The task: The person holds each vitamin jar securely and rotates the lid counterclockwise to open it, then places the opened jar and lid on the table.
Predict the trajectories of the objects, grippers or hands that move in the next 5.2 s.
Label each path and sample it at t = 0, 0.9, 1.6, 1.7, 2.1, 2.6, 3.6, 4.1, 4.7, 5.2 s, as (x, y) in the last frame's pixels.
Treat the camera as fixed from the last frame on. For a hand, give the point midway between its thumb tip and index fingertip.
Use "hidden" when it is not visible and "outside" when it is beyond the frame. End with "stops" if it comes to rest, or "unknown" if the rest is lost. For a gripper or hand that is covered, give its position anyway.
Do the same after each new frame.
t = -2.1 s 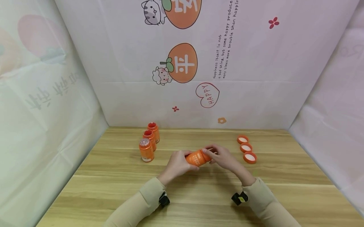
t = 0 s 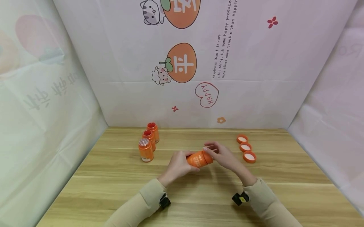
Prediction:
right hand: (207, 147) (208, 152) (207, 153) (207, 154) (208, 155) (208, 153) (208, 151) (208, 152) (208, 154) (209, 155)

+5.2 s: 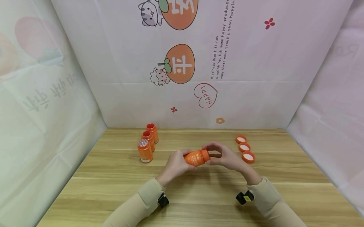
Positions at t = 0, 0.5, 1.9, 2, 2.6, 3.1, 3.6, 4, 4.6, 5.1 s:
orange vitamin jar: (194, 158) (195, 158) (195, 159) (195, 159) (196, 159) (196, 158) (194, 157) (192, 155) (186, 154) (181, 154)
orange jar lid with white liner: (205, 156) (206, 156) (207, 156) (207, 156) (208, 156) (209, 154) (211, 155) (213, 156) (216, 158) (219, 160)
left hand: (200, 161) (200, 161) (200, 162) (200, 162) (200, 162) (200, 162) (198, 161) (195, 159) (190, 159) (186, 158)
right hand: (208, 155) (207, 148) (208, 153) (208, 154) (209, 156) (211, 155) (212, 154) (214, 155) (218, 158) (220, 160)

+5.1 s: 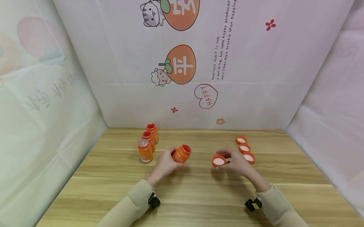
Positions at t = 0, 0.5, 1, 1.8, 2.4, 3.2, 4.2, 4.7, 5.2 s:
orange vitamin jar: (181, 154) (178, 155) (172, 154) (164, 157) (158, 158) (153, 159) (144, 162) (142, 162) (141, 161)
orange jar lid with white liner: (219, 161) (222, 164) (227, 163) (235, 166) (241, 166) (247, 167) (252, 168) stops
left hand: (186, 158) (182, 158) (177, 157) (170, 158) (164, 158) (159, 159) (149, 164) (147, 163) (145, 162)
right hand: (221, 161) (223, 163) (228, 163) (237, 166) (244, 166) (250, 168) (256, 169) stops

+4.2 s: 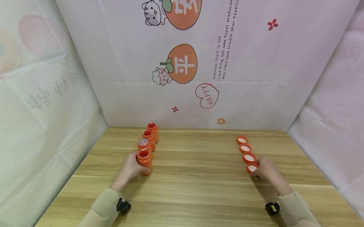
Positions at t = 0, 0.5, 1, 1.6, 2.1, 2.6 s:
left hand: (150, 163) (148, 162) (146, 161) (145, 166) (142, 173) (145, 178)
right hand: (256, 169) (258, 170) (258, 169) (261, 171) (263, 178) (262, 182)

